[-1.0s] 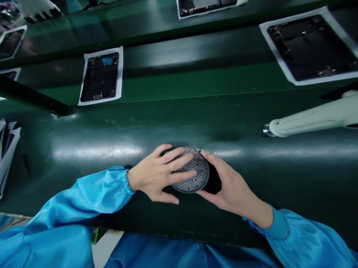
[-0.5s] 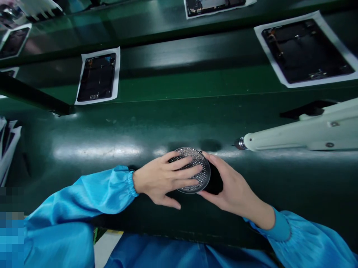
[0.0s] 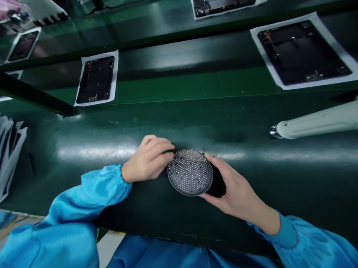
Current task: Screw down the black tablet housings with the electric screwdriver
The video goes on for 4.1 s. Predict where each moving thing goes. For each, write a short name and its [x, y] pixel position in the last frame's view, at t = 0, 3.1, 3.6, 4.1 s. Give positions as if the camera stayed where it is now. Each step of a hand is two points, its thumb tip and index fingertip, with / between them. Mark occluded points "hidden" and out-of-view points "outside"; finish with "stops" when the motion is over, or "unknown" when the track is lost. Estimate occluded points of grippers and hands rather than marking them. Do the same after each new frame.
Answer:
round perforated screw tray: [190, 172] hidden [248, 213] [321, 253]
black tablet housing on white sheet: [96, 80] hidden hidden outside

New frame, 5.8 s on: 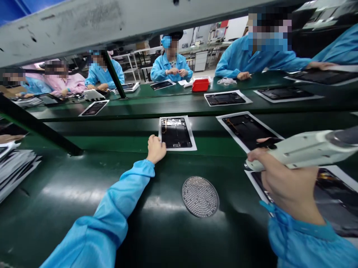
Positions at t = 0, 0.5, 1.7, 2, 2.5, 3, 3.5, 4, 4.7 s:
round perforated screw tray: [200, 197] [202, 187] [196, 177] stops
white electric screwdriver: [299, 152] [296, 152] [301, 151] [295, 158] [218, 150] [196, 147] [198, 150] [198, 151] [203, 153]
black tablet housing on white sheet: [176, 132] [172, 134] [146, 148] [116, 241] [171, 210] [171, 201] [171, 202] [173, 204] [175, 206]
left hand: [170, 145]/[164, 140] [204, 210]/[203, 171] [132, 154]/[130, 154] [92, 223]/[98, 222] [177, 194]/[180, 191] [187, 191]/[188, 192] [187, 191]/[188, 191] [188, 191]/[189, 193] [185, 198]/[187, 199]
right hand: [252, 151]/[260, 151] [251, 151]/[260, 152] [253, 152]/[263, 152] [257, 152]/[272, 155] [194, 151]/[202, 144] [182, 155]/[185, 149] [183, 157]/[186, 151] [184, 157]/[187, 152] [187, 158]/[190, 151]

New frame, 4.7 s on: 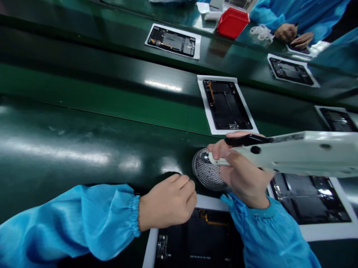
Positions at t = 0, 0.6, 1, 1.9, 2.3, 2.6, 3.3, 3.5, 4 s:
white electric screwdriver: [288, 156] outside hidden outside [322, 264] [332, 267] [298, 161] [294, 160] [335, 241]
black tablet housing on white sheet: [199, 238] [211, 260] [209, 260] [204, 263] [205, 263] [204, 261] [206, 258] [205, 258] [207, 261]
left hand: [192, 196]/[191, 193] [195, 207]/[193, 206] [197, 203]/[195, 203] [208, 223]/[201, 220] [209, 225]/[202, 221] [211, 225]/[209, 214] [210, 228]/[210, 215] [210, 229]/[210, 215] [210, 227]/[206, 216]
right hand: [222, 149]/[232, 138] [305, 196]/[297, 165] unknown

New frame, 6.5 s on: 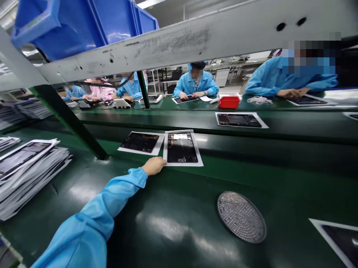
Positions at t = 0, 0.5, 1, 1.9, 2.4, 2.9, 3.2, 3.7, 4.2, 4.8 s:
white electric screwdriver: hidden hidden outside [281, 193] [276, 194] outside outside outside outside [291, 201]
black tablet housing on white sheet: [181, 147] [178, 145] outside outside outside outside outside outside outside outside
left hand: [167, 166]/[165, 165] [168, 148]/[167, 148] [127, 244]/[137, 244] [231, 254]/[226, 258] [228, 257]/[224, 260] outside outside outside outside outside

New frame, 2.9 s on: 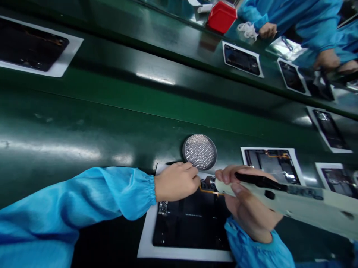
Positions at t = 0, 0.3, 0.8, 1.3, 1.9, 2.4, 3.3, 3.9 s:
white electric screwdriver: [288, 203] [292, 208] [278, 201] [270, 201] [273, 143] [254, 138] [278, 169] [268, 197]
left hand: [195, 182]/[190, 182] [197, 184]/[190, 183] [195, 194]/[189, 190] [196, 196]/[191, 189] [197, 195]/[198, 184] [199, 197]/[195, 187] [197, 203]/[197, 184] [200, 200]/[195, 186]
right hand: [232, 181]/[242, 174] [232, 184]/[242, 177] [225, 183]/[234, 175] [220, 184]/[226, 178] [223, 136]/[234, 129] [210, 134]/[220, 127] [230, 156]/[243, 145] [220, 183]/[227, 173]

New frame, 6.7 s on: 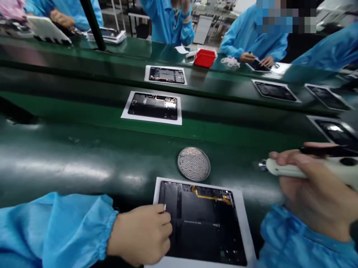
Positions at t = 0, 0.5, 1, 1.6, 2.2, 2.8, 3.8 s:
white electric screwdriver: [322, 168] [235, 142] [229, 144] [247, 182] [255, 190] [248, 187] [235, 146]
black tablet housing on white sheet: [201, 222] [192, 228] [193, 229] [196, 231] [195, 232] [196, 234] [195, 236]
left hand: [164, 241]/[158, 236] [182, 192]/[180, 195] [183, 190]/[181, 195] [184, 192]/[182, 195] [195, 193]/[189, 195] [195, 207]/[191, 200] [193, 209]/[196, 196]
right hand: [291, 155]/[309, 148] [201, 142]/[207, 137] [199, 143]/[204, 139] [224, 174]/[231, 163] [215, 180]/[217, 170] [211, 182]/[211, 171] [202, 144]/[208, 138]

